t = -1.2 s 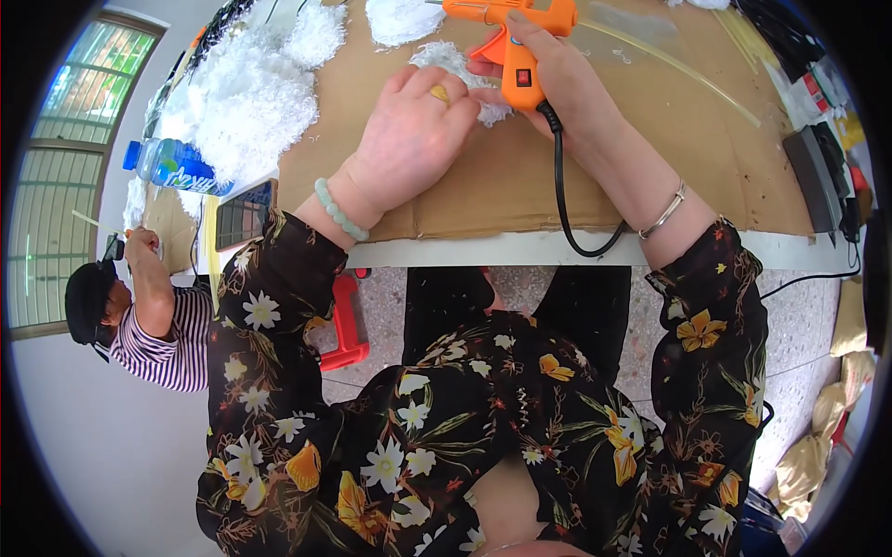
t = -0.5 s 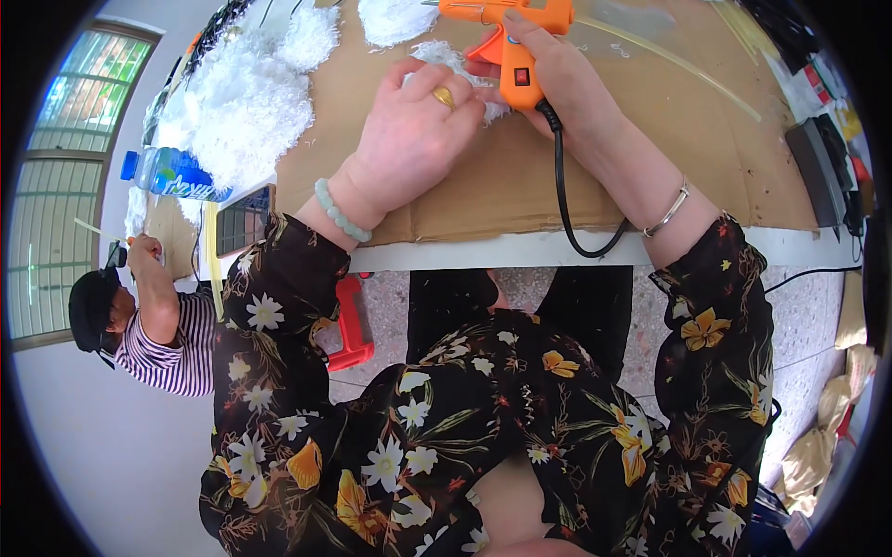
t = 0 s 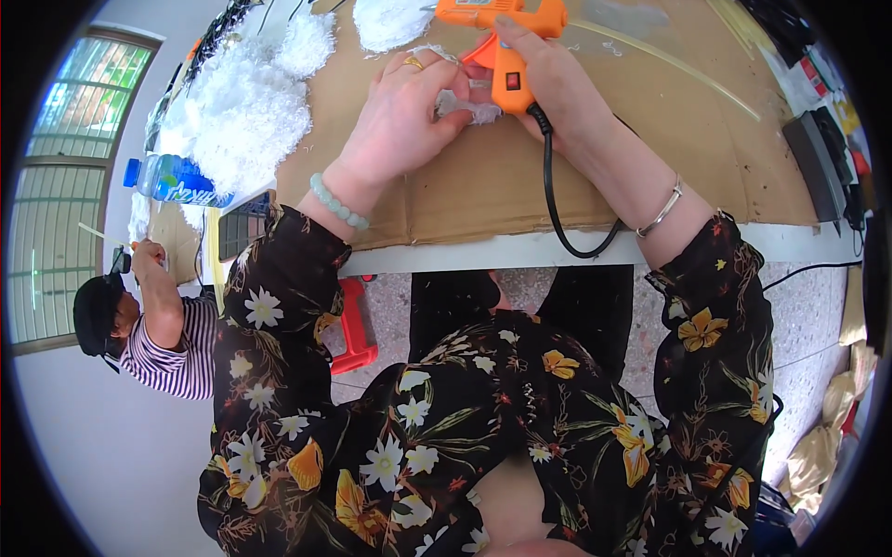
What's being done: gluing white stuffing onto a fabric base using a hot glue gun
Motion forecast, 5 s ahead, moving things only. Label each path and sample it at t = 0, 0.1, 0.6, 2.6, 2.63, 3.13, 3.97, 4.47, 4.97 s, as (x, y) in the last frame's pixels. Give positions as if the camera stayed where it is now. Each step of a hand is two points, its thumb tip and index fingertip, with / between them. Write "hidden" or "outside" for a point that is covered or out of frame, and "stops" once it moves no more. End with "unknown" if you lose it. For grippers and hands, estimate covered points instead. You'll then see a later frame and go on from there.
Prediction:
orange hot glue gun: (510, 38) (528, 29) (531, 56) (534, 40) (533, 40) (526, 41) (534, 39) (532, 55) (527, 49)
left hand: (463, 112)/(458, 94) (462, 109)/(452, 86) (468, 114)/(446, 81) (458, 101)/(453, 63) (459, 101)/(456, 58) (460, 116)/(457, 58) (456, 88)/(447, 51) (446, 95)/(439, 39) (450, 90)/(448, 32)
right hand: (498, 25)/(477, 49) (515, 11)/(490, 30) (527, 33)/(507, 50) (520, 22)/(506, 32) (521, 21)/(507, 31) (511, 26)/(497, 42) (518, 21)/(502, 38) (517, 35)/(505, 44) (509, 28)/(503, 39)

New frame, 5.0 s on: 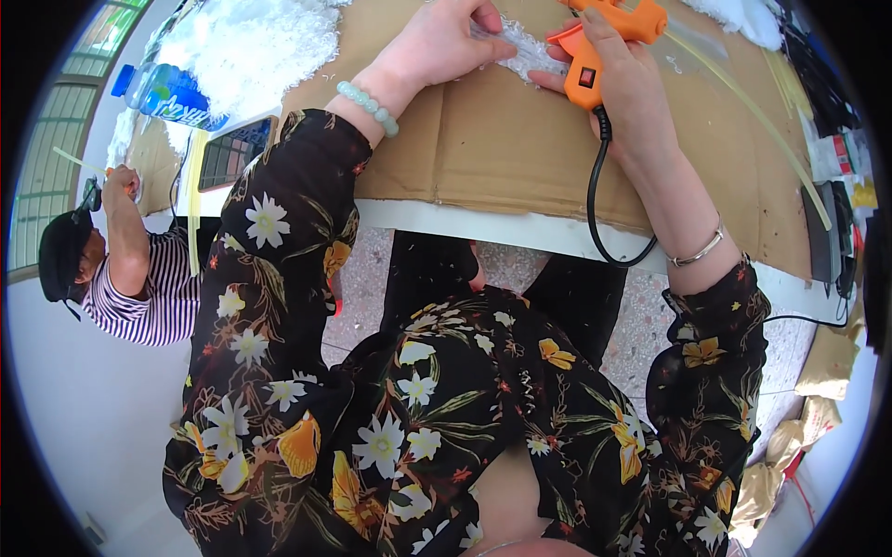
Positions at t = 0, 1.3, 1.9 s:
orange hot glue gun: (598, 32) (617, 19) (592, 5)
white fuzzy fabric base piece: (521, 49) (480, 44) (480, 36)
left hand: (502, 49)/outside outside (454, 6)/outside
right hand: (590, 7)/(574, 16) (624, 4)/(588, 11) outside/(563, 4)

